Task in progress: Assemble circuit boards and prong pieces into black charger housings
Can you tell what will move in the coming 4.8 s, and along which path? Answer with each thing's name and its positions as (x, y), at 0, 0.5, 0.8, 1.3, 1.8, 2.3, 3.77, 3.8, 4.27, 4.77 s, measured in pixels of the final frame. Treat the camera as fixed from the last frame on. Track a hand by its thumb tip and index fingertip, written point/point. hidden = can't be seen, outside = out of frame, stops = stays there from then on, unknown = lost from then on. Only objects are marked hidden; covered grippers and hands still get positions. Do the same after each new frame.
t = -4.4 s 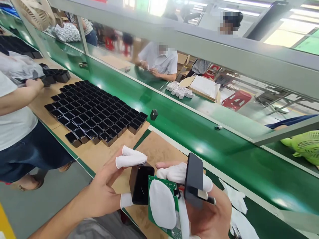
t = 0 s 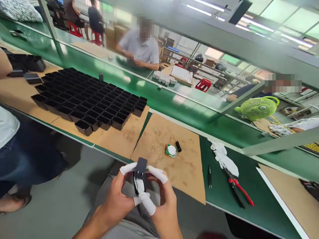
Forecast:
black charger housing: (139, 184) (103, 210) (97, 217) (128, 199) (161, 139) (157, 139) (165, 145) (165, 145) (165, 135) (164, 141)
green circuit board with prong piece: (141, 185) (115, 208) (111, 214) (137, 200) (164, 141) (159, 141) (167, 149) (167, 149) (175, 152) (181, 166)
red and black pliers: (234, 183) (234, 183) (234, 183) (234, 183) (234, 183) (235, 191) (187, 157) (187, 157) (199, 166) (204, 183)
left hand: (143, 188)/(137, 167) (102, 219)/(116, 186) (96, 226)/(112, 191) (131, 210)/(141, 180) (165, 143)/(166, 134) (161, 143)/(162, 134) (161, 141)/(170, 144) (161, 141)/(170, 144) (160, 134)/(169, 132) (158, 139)/(168, 137)
right hand: (140, 190)/(147, 169) (104, 205)/(108, 193) (100, 212)/(106, 195) (135, 197)/(138, 182) (212, 175)/(219, 186) (233, 194)/(235, 202) (180, 163)/(184, 161) (180, 162)/(183, 161) (196, 171)/(197, 176) (205, 189)/(213, 206)

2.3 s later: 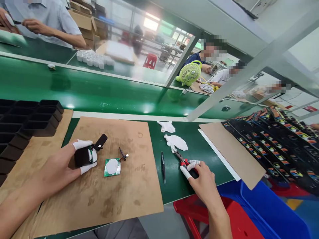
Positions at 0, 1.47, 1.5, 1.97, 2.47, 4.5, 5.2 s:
black charger housing: (84, 157) (92, 164) (92, 164) (86, 150) (91, 157) (87, 145) (96, 158)
green circuit board with prong piece: (93, 155) (102, 163) (101, 163) (118, 157) (135, 165) (141, 167) hidden
green circuit board with prong piece: (112, 167) (112, 167) (112, 167) (112, 167) (112, 167) (127, 147) (116, 162)
red and black pliers: (185, 163) (121, 171) (120, 171) (139, 172) (153, 182) (174, 156) (174, 156)
left hand: (92, 160)/(92, 144) (85, 161)/(99, 158) (84, 161)/(99, 158) (80, 152)/(90, 143) (82, 157)/(95, 149) (85, 148)/(86, 139) (102, 167)/(99, 149)
right hand: (184, 167)/(187, 172) (119, 178)/(123, 172) (118, 178)/(122, 173) (140, 176)/(144, 181) (158, 184)/(168, 198) (127, 154)/(128, 147) (121, 177)/(124, 141)

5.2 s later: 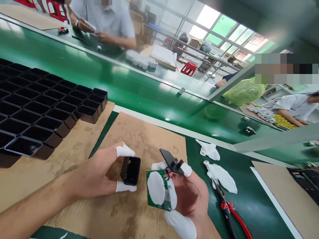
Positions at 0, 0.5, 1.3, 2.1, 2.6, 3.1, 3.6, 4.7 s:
black charger housing: (131, 171) (130, 178) (129, 178) (130, 176) (132, 177) (134, 173) (135, 171) (133, 175)
green circuit board with prong piece: (159, 190) (144, 185) (138, 181) (138, 180) (137, 179) (138, 175) (138, 173) (141, 177)
left hand: (135, 184)/(136, 160) (135, 188)/(138, 166) (132, 184)/(138, 170) (136, 185)/(137, 172) (132, 184)/(140, 168) (120, 177)/(136, 166) (124, 175)/(140, 161) (140, 186)/(142, 168)
right hand: (165, 218)/(172, 164) (139, 221)/(148, 168) (132, 206)/(140, 169) (132, 201)/(138, 168) (130, 196)/(135, 166) (128, 187)/(136, 158) (132, 184)/(139, 155) (141, 178)/(146, 164)

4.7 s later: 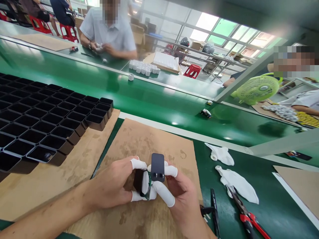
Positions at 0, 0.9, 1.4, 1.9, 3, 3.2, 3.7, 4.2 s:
black charger housing: (139, 182) (145, 178) (143, 180) stops
green circuit board with prong piece: (147, 184) (163, 185) (152, 185) (149, 185) (146, 186) (145, 186) (146, 183) (145, 182)
left hand: (147, 194)/(148, 175) (146, 189)/(146, 168) unknown
right hand: (147, 185)/(151, 171) (161, 204)/(177, 171) (146, 214)/(162, 181) (146, 206)/(157, 185) (142, 202)/(147, 175) (140, 199)/(145, 173) (148, 180)/(147, 168) (151, 183)/(148, 166)

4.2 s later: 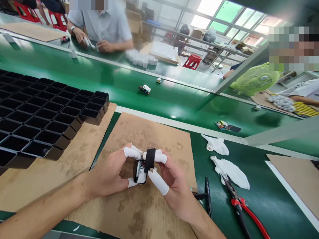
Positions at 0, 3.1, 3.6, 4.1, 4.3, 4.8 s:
right hand: (147, 173)/(144, 157) (139, 190)/(141, 156) (136, 189)/(138, 156) (147, 170)/(142, 157) (146, 170)/(141, 157) (154, 116)/(155, 111)

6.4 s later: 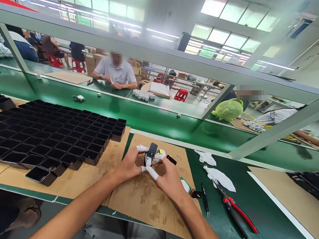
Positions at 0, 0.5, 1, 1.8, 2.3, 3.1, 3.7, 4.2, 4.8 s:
black charger housing: (148, 161) (148, 162) (147, 160) (170, 173) (171, 183) (150, 190) (149, 189) (147, 194) (146, 199)
green circuit board with prong piece: (149, 161) (149, 162) (149, 158) (164, 153) (163, 162) (154, 187) (153, 188) (150, 193) (156, 197)
left hand: (145, 166)/(149, 151) (145, 166)/(151, 155) (144, 165)/(143, 157) (146, 161)/(143, 151) (146, 162)/(143, 152) (146, 162)/(143, 153) (146, 162)/(144, 153) (146, 161)/(144, 152) (142, 157)/(143, 152)
right hand: (149, 166)/(152, 164) (149, 166)/(153, 159) (152, 168)/(148, 161) (175, 170)/(174, 167) (175, 185)/(166, 177) (156, 203)/(154, 189) (157, 207)/(153, 192) (153, 212)/(151, 198) (155, 209)/(161, 200)

